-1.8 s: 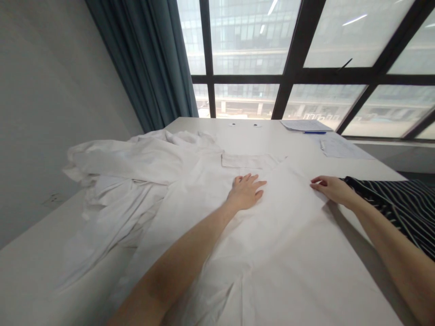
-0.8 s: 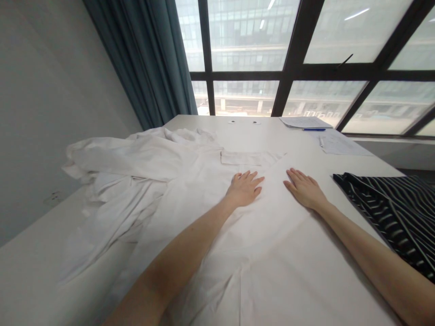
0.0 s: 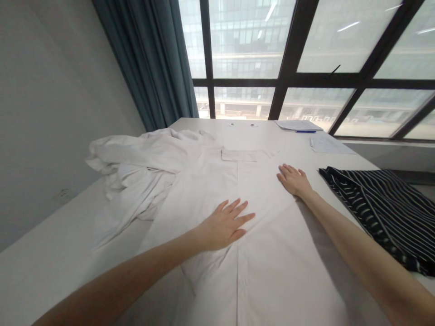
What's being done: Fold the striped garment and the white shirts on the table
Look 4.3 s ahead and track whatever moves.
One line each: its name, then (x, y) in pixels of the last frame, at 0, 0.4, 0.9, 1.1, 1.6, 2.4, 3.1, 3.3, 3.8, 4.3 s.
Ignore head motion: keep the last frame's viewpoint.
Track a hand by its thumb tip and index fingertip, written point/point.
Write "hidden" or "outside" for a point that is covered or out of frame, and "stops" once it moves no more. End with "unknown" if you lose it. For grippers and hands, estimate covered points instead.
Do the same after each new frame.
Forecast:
left hand: (245, 231)/(254, 216) (210, 231)/(215, 223) (209, 228)/(212, 231) (212, 231)/(215, 228) (206, 233)/(227, 228) (208, 237)/(230, 225) (220, 251)/(233, 232) stops
right hand: (279, 174)/(279, 168) (253, 193)/(246, 185) (236, 216)/(234, 217) (236, 213)/(235, 216) (246, 208)/(239, 207) (244, 211)/(240, 211) (254, 205)/(247, 204) (252, 203)/(248, 207) (252, 204)/(248, 205) (258, 202)/(254, 206)

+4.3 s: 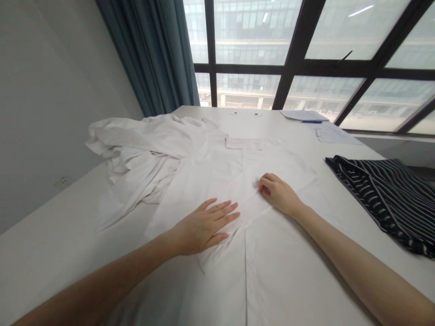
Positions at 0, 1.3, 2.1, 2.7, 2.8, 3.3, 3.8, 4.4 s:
right hand: (264, 188)/(260, 192) (253, 194)/(250, 196) (249, 194)/(243, 184) (269, 182)/(262, 176) (270, 181)/(262, 174) (259, 194)/(247, 190) (259, 187)/(253, 190) (258, 187)/(256, 190)

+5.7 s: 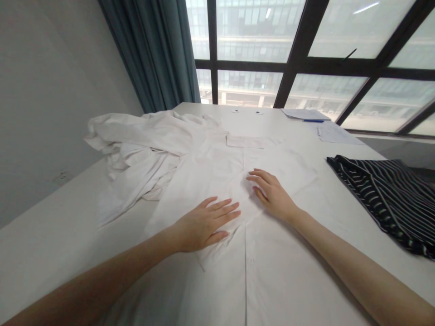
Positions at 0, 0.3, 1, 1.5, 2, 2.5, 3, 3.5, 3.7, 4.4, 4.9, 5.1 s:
left hand: (227, 234)/(241, 215) (227, 233)/(241, 215) (227, 233)/(241, 215) (218, 207)/(226, 197) (221, 211)/(228, 197) (224, 221)/(236, 206) (223, 224)/(238, 210) (222, 224)/(239, 213) (223, 225)/(241, 217) (224, 226)/(241, 217) (225, 234)/(241, 221) (225, 234)/(242, 220)
right hand: (256, 187)/(246, 180) (249, 194)/(242, 180) (271, 178)/(266, 169) (261, 187)/(248, 179) (256, 191)/(246, 189) (257, 190)/(248, 192) (262, 185)/(255, 188) (274, 180)/(269, 182) (274, 178)/(269, 178) (268, 182)/(264, 182) (273, 175)/(267, 165) (280, 167)/(276, 159)

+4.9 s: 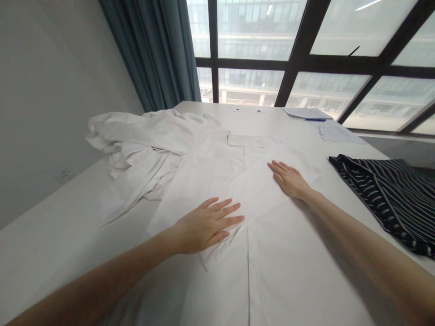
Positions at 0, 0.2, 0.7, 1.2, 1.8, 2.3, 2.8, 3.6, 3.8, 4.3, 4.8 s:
left hand: (227, 234)/(243, 220) (228, 233)/(244, 220) (229, 234)/(244, 220) (228, 235)/(243, 220) (228, 234)/(243, 220) (228, 236)/(244, 220) (229, 235)/(243, 220) (229, 236)/(243, 221) (229, 235)/(243, 220) (230, 235)/(244, 220) (231, 247)/(244, 222)
right hand: (275, 174)/(268, 165) (282, 166)/(278, 158) (274, 165)/(268, 159) (276, 154)/(278, 148) (280, 147)/(283, 144) (253, 176)/(249, 168) (277, 165)/(275, 157) (256, 189)/(250, 176) (271, 178)/(267, 167) (288, 166)/(285, 161) (278, 173)/(271, 167)

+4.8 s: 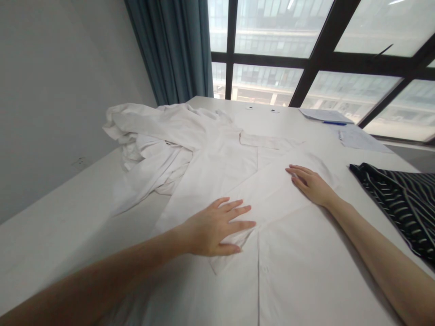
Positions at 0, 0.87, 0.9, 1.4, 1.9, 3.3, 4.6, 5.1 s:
left hand: (241, 252)/(255, 226) (213, 245)/(242, 233) (212, 242)/(241, 232) (217, 216)/(222, 213) (212, 209)/(222, 211) (216, 235)/(224, 236) (209, 243)/(227, 247) (210, 247)/(225, 250)
right hand: (292, 178)/(285, 170) (281, 207)/(269, 200) (276, 217)/(265, 212) (257, 261)/(237, 249) (249, 261)/(230, 238) (251, 264)/(232, 253) stops

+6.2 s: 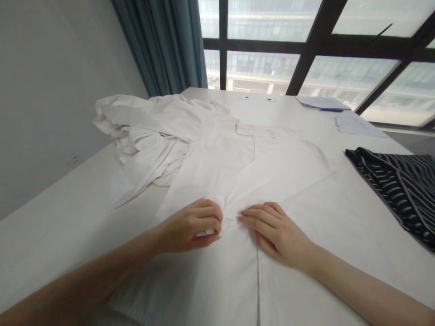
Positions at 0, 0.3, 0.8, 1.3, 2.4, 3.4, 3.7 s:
left hand: (218, 233)/(216, 238) (220, 232)/(220, 234) (219, 235)/(234, 228) (217, 236)/(234, 218) (216, 237)/(237, 217) (219, 242)/(238, 219) (219, 243)/(238, 218)
right hand: (255, 231)/(237, 220) (257, 224)/(244, 217) (258, 223)/(243, 216) (281, 222)/(264, 205) (275, 166)/(271, 156) (290, 145)/(293, 139) (291, 142)/(294, 136)

